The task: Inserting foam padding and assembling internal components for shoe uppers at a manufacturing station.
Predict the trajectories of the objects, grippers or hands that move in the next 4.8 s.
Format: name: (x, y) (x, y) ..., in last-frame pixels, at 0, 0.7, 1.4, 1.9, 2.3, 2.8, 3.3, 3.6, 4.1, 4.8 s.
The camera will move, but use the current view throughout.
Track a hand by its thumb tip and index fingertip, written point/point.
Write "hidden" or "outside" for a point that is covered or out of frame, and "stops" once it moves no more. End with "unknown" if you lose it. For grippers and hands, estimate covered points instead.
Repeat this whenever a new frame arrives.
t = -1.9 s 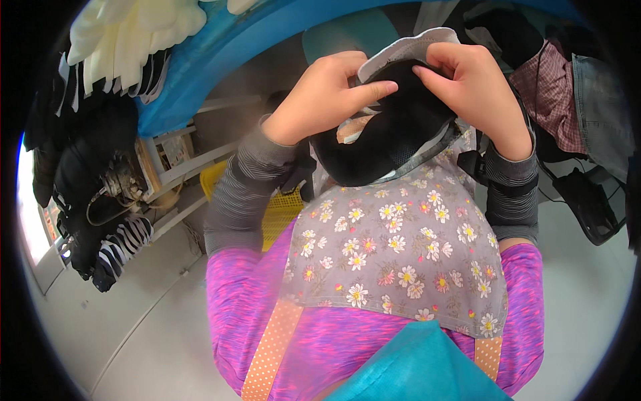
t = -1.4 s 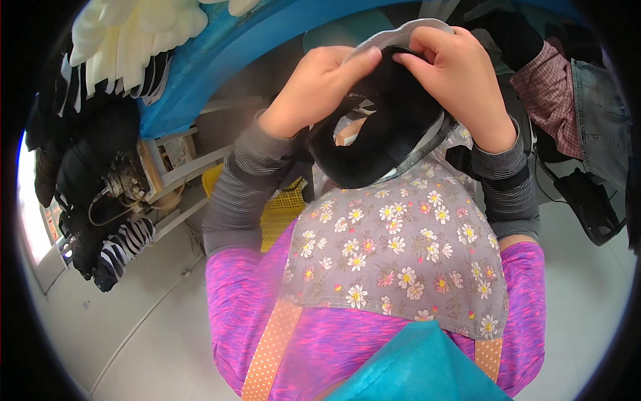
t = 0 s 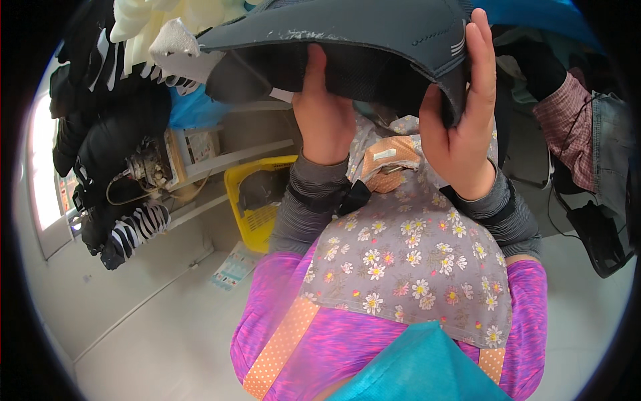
black shoe upper with white-grey toe lining: (335, 50) (331, 74) (326, 118) (344, 186) (351, 183) (378, 170) (361, 179) (340, 161) (366, 179) (366, 182)
left hand: (332, 62)/(321, 36) (356, 94)/(379, 110) (309, 304)/(372, 255) (337, 159)/(339, 131) (349, 141)/(341, 132) (365, 170)/(361, 169) (341, 167)/(343, 164) (380, 184)/(380, 182) (365, 149)/(347, 148) (363, 147)/(352, 150)
right hand: (436, 73)/(471, 24) (465, 74)/(478, 31) (448, 67)/(440, 54) (389, 134)/(381, 123) (382, 152)/(378, 130) (402, 137)/(379, 117) (393, 142)/(381, 127) (388, 146)/(378, 127) (392, 145)/(383, 131) (390, 144)/(386, 134)

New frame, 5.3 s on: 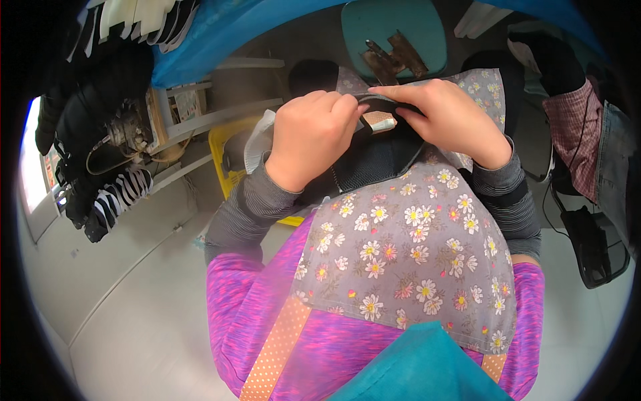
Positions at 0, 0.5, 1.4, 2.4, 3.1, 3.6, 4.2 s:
black shoe upper with white-grey toe lining: (363, 148) (366, 142) (353, 128) (355, 121) (350, 112) stops
left hand: (360, 112)/(345, 116) (367, 101)/(354, 107) (339, 106)/(330, 95) (337, 72)/(323, 70) (314, 79)/(294, 73) (298, 76)/(263, 90) (301, 93)/(277, 91)
right hand: (405, 110)/(380, 92) (387, 99)/(378, 83) (392, 93)/(405, 91) (401, 90)/(409, 84) (362, 75)/(377, 69) (373, 79)/(387, 68) (369, 78)/(374, 56)

